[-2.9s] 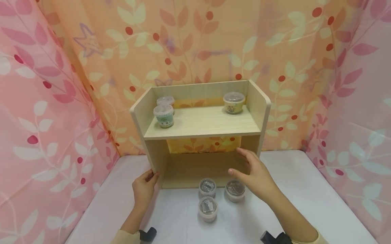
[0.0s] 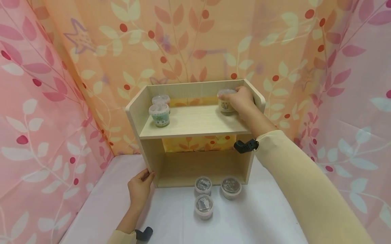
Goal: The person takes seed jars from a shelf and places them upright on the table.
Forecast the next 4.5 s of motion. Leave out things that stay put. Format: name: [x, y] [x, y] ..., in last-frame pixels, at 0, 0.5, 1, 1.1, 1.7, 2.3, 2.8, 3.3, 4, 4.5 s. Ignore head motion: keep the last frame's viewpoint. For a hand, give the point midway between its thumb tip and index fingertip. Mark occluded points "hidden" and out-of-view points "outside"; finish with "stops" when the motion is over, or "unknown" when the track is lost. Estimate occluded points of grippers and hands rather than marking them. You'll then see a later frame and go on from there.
wide seed jar with yellow label: [227, 101] [227, 106] [228, 114] [227, 117] [233, 133] [237, 154] [233, 173] [234, 185] [238, 201] [238, 209]
right hand: [228, 92] [228, 96] [227, 103] [227, 106] [232, 123] [236, 148] [231, 166] [232, 180] [234, 198] [235, 207]

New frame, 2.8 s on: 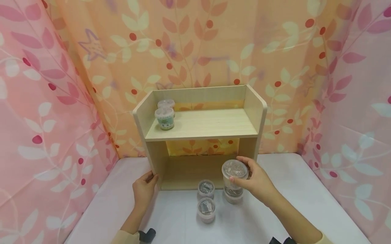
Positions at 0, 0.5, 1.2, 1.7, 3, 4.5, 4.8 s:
wide seed jar with yellow label: [235, 174] [236, 187] [240, 203] [240, 211] [240, 212] stops
right hand: [233, 168] [234, 182] [236, 200] [237, 209] [239, 209] [197, 123] [183, 114]

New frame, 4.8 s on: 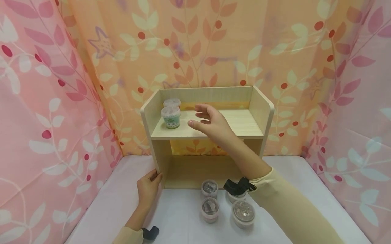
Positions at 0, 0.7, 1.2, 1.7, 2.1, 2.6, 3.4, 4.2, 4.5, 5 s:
small seed jar with green label: [171, 117] [171, 117] [171, 117] [170, 118] [171, 118] [169, 124] [168, 145] [174, 161] [176, 166] [180, 172]
right hand: [191, 113] [177, 107] [172, 109] [170, 111] [170, 111] [167, 118] [167, 140] [173, 157] [174, 162] [178, 169]

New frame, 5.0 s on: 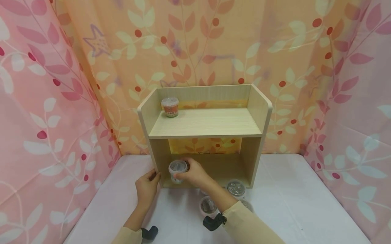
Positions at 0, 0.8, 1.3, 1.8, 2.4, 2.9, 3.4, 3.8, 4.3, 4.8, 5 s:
small seed jar with green label: [178, 171] [178, 184] [177, 188] stops
right hand: [176, 168] [176, 183] [175, 187] [177, 188] [177, 188] [174, 181] [164, 167] [157, 148] [162, 115] [171, 100] [172, 100]

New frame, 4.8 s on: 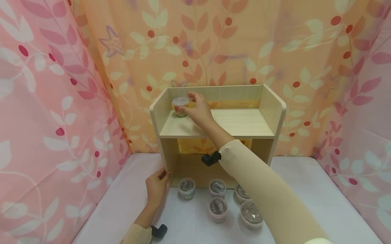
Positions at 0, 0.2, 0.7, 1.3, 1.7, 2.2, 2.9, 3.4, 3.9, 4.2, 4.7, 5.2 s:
small seed jar with orange label: [181, 106] [181, 107] [181, 107] [181, 107] [183, 108] [183, 111] [182, 123] [182, 136] [180, 153] [181, 163] [183, 177] [182, 194]
right hand: [182, 100] [183, 99] [182, 99] [180, 101] [183, 101] [183, 104] [181, 118] [181, 131] [179, 151] [179, 160] [179, 175] [178, 194]

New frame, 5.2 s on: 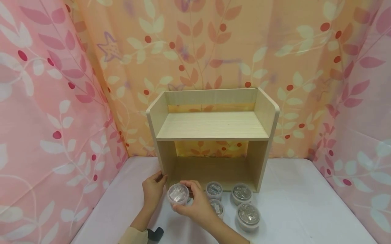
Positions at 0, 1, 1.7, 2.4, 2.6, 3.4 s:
small seed jar with orange label: [178, 196] [180, 212] stops
right hand: [175, 196] [175, 212] [178, 210] [179, 208] [179, 206] [187, 195]

